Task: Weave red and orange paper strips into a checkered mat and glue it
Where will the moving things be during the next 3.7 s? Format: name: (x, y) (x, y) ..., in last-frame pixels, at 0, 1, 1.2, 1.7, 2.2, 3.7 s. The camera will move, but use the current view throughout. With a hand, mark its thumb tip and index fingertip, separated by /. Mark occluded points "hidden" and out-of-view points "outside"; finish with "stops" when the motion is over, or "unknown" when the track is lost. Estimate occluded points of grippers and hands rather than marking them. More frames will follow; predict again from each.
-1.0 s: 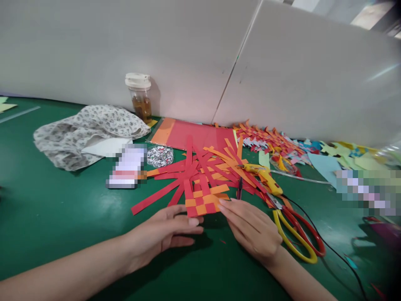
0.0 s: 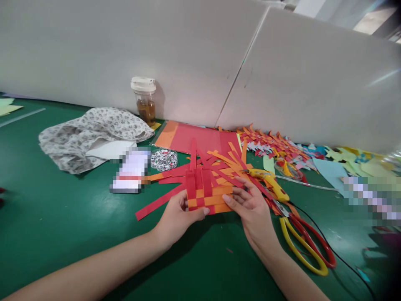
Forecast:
red and orange woven paper mat: (206, 195) (207, 196) (207, 195) (208, 196) (208, 198) (208, 216)
right hand: (225, 196)/(235, 179) (230, 193)/(237, 179) (229, 192)/(236, 180) (226, 193)/(232, 180) (220, 197)/(225, 185) (212, 205)/(217, 189)

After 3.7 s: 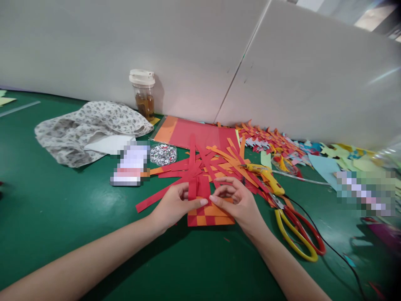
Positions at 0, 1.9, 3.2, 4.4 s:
red and orange woven paper mat: (207, 207) (214, 223) (215, 215) (201, 202)
right hand: (212, 197)/(216, 182) (208, 201)/(211, 180) (215, 199)/(220, 175) (213, 195)/(217, 177)

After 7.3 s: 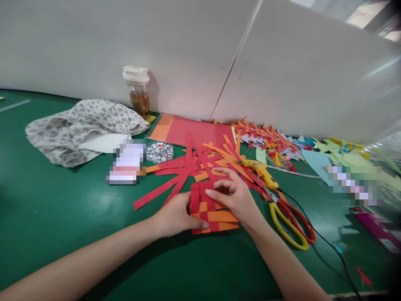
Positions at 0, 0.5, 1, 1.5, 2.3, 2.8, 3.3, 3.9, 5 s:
red and orange woven paper mat: (211, 211) (211, 200) (210, 205) (210, 212) (208, 209) (205, 194) (205, 197) (202, 186) (202, 188)
left hand: (211, 228)/(211, 201) (213, 208)/(205, 190) (211, 204)/(208, 199) (209, 198)/(193, 209) (206, 197)/(201, 206) (202, 188)/(200, 189) (203, 192)/(200, 191) (201, 188)/(196, 183) (200, 203)/(193, 171)
right hand: (207, 191)/(213, 171) (211, 185)/(219, 170) (210, 184)/(219, 169) (211, 184)/(218, 169) (210, 193)/(212, 172) (212, 188)/(219, 170) (212, 188)/(221, 171) (212, 189)/(216, 173) (204, 199)/(212, 175)

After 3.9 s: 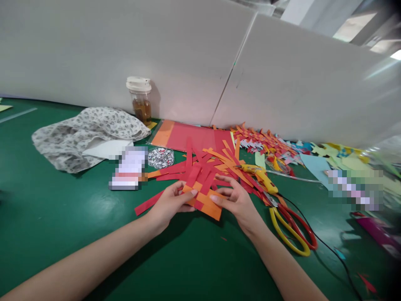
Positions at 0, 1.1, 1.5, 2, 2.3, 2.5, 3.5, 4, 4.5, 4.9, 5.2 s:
red and orange woven paper mat: (202, 191) (202, 193) (202, 191) (205, 198) (203, 198) (204, 199) (199, 203) (198, 206) stops
left hand: (201, 193)/(196, 188) (200, 208)/(193, 176) (200, 201)/(191, 175) (206, 199)/(202, 192) (206, 201)/(204, 192) (206, 201)/(204, 193) (202, 197)/(195, 187) (204, 198)/(198, 189) (204, 197)/(199, 190) (206, 201)/(205, 193) (207, 200)/(204, 193)
right hand: (212, 194)/(216, 178) (204, 204)/(212, 180) (205, 203)/(212, 181) (212, 193)/(224, 190) (210, 193)/(223, 191) (213, 193)/(227, 190) (212, 193)/(223, 180) (211, 193)/(212, 191) (212, 195)/(213, 192) (210, 194)/(211, 188) (209, 196)/(209, 190)

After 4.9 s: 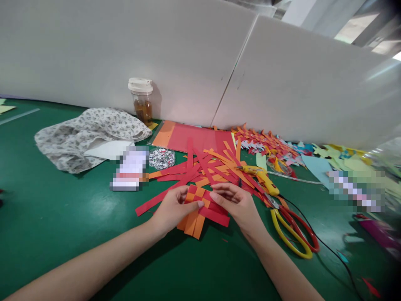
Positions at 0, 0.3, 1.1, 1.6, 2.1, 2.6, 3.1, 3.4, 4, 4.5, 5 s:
red and orange woven paper mat: (200, 210) (200, 209) (209, 189) (210, 189) (209, 189) (209, 189) (210, 190) (213, 191) (215, 199) (209, 197) (206, 204)
left hand: (207, 203)/(206, 195) (208, 201)/(205, 195) (207, 203)/(200, 193) (206, 206)/(196, 195) (208, 206)/(197, 195) (204, 201)/(195, 192) (205, 205)/(196, 196) (206, 200)/(198, 201) (204, 207)/(199, 217) (193, 199)/(197, 186) (207, 214)/(202, 195)
right hand: (211, 195)/(212, 189) (210, 197)/(210, 192) (219, 189)/(222, 178) (219, 190)/(222, 178) (215, 194)/(220, 180) (215, 193)/(219, 184) (223, 185)/(220, 186) (228, 182)/(222, 187) (231, 183)/(224, 190) (225, 184)/(224, 195) (220, 189)/(222, 202)

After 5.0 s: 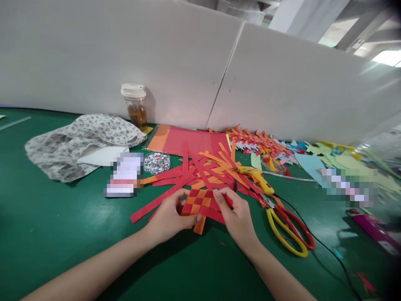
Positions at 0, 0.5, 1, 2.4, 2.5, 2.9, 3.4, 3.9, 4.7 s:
red and orange woven paper mat: (201, 207) (198, 215) (198, 223) (207, 204) (206, 203) (205, 205) (203, 207) (204, 206) (199, 196)
left hand: (203, 217)/(198, 198) (201, 207)/(198, 193) (201, 206)/(201, 205) (199, 201)/(193, 203) (199, 201)/(193, 204) (199, 207)/(194, 204) (198, 205)/(192, 212) (200, 206)/(196, 209) (196, 197)/(193, 196)
right hand: (215, 191)/(217, 204) (209, 201)/(208, 210) (206, 202)/(206, 206) (207, 193)/(208, 171) (206, 193)/(207, 170) (202, 195)/(205, 173) (205, 195)/(207, 174) (203, 195)/(207, 176) (212, 183)/(216, 172)

